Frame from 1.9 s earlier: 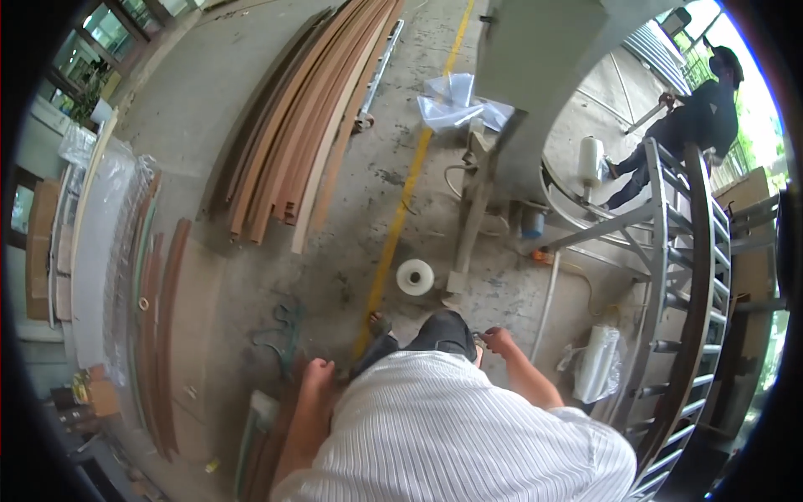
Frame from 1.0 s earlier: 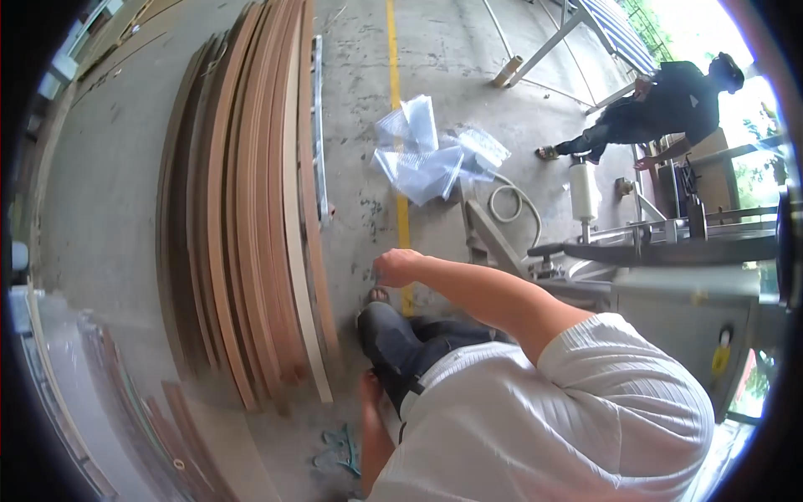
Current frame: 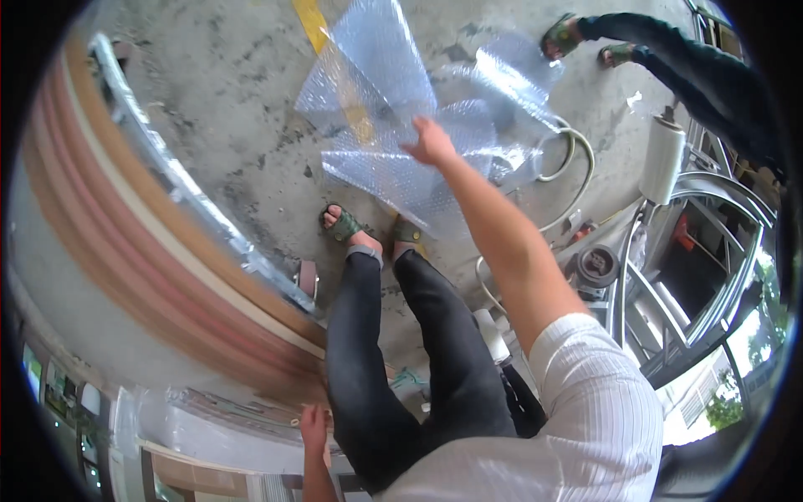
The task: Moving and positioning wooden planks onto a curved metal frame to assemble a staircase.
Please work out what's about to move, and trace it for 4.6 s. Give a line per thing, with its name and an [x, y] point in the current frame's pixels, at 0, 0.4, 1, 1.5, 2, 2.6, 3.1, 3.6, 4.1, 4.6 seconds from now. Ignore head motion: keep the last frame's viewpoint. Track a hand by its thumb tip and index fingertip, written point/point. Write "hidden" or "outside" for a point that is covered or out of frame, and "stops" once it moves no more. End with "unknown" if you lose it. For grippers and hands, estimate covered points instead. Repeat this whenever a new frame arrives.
clear bubble wrap sheet: [366, 73] [366, 73] [389, 57] [732, 78] hidden hidden hidden hidden [739, 340] [745, 297]
left hand: [319, 406]/[322, 406] [212, 335]/[229, 333] [60, 153]/[62, 140] unknown
right hand: [404, 144]/[418, 119] [435, 117]/[442, 106] [343, 101]/[366, 87] unknown

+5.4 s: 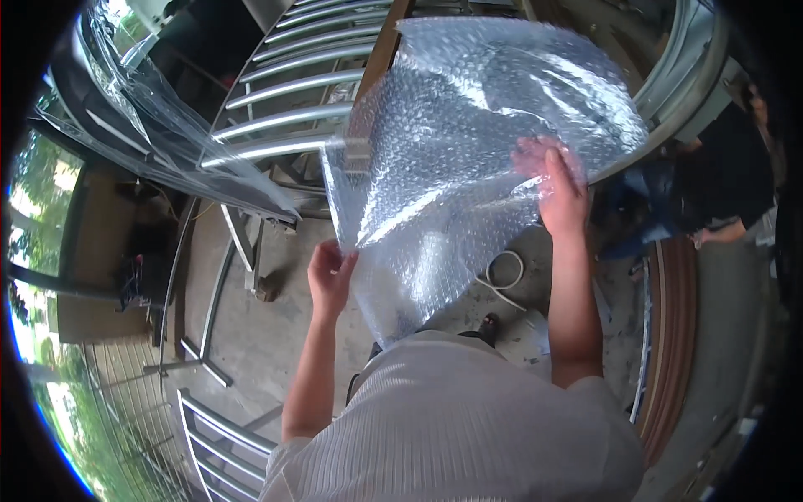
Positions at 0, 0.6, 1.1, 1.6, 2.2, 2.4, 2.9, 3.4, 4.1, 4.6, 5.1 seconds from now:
clear bubble wrap sheet: [464, 157] [311, 224] [352, 176] [389, 108] [384, 127] [391, 122] [395, 126] [408, 151] [356, 126] [354, 151] [357, 201]
long brown wooden plank: [381, 60] [381, 60] [381, 60] [381, 60] [381, 60] [381, 60] [381, 60] [381, 60] [381, 40] [381, 46] [388, 77]
left hand: [356, 253]/[346, 246] [353, 240]/[381, 235] [338, 201]/[358, 193] [362, 158]/[384, 153] [335, 149]/[356, 143] [315, 143]/[348, 141] [323, 160]/[343, 154] [388, 171]/[378, 161] [359, 130]/[380, 127] [363, 169]/[383, 169] [369, 226]/[394, 222]
right hand: [550, 153]/[534, 138] [373, 236]/[354, 217] [404, 147]/[402, 148] [416, 68]/[421, 82] [425, 190]/[439, 180] [441, 182]/[451, 165] [465, 172]/[464, 171] [510, 135]/[508, 138] [360, 118]/[394, 95] [358, 144]/[392, 116] [361, 207]/[395, 170]

